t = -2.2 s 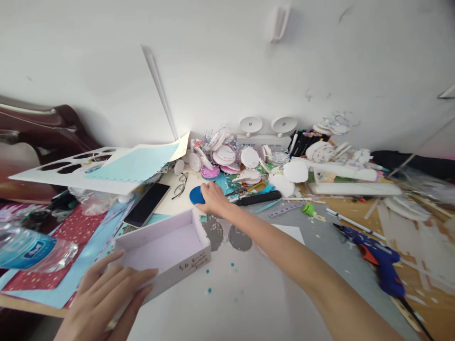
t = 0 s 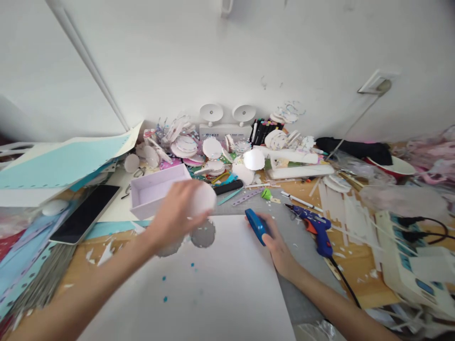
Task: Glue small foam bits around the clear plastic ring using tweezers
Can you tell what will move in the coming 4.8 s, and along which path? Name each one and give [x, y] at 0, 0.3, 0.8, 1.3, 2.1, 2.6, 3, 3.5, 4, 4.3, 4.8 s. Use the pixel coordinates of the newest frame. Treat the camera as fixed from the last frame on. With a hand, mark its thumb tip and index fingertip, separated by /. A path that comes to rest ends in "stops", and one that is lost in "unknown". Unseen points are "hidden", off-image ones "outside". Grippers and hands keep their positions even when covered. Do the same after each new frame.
blue round lid: [256, 226] [241, 237] [265, 225] [236, 239] [230, 239] stops
white foam disc: [202, 201] [169, 189] stops
white marker pen with teal bands: hidden hidden hidden hidden hidden hidden hidden [203, 186] [233, 199] [252, 258] [275, 308]
left hand: [209, 211]/[207, 187] [185, 192]/[178, 168] outside/[246, 331] outside/[244, 340] [246, 297]/[238, 254] [244, 295]/[237, 254] [244, 296]/[237, 254] [244, 295]/[237, 255] [240, 284]/[236, 255] [224, 267]/[220, 264] [231, 340]/[225, 324]
right hand: [261, 232]/[253, 216] [240, 255]/[241, 221] [259, 242]/[263, 208] [237, 263]/[232, 224] [235, 215]/[223, 209] [201, 192]/[202, 193] [199, 193]/[201, 190] [205, 184]/[204, 184] [247, 199]/[244, 197] [266, 258]/[263, 256] [227, 296]/[227, 296]

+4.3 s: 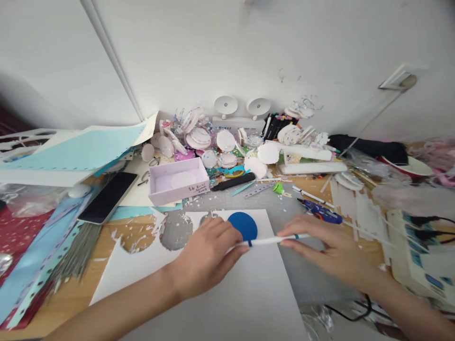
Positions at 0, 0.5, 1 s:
white marker pen with teal bands: [272, 241] [300, 280] hidden
left hand: [246, 248]/[241, 245] [263, 302]/[250, 294] [204, 272]/[197, 306]
right hand: [285, 241]/[283, 239] [255, 269]/[252, 271] unknown

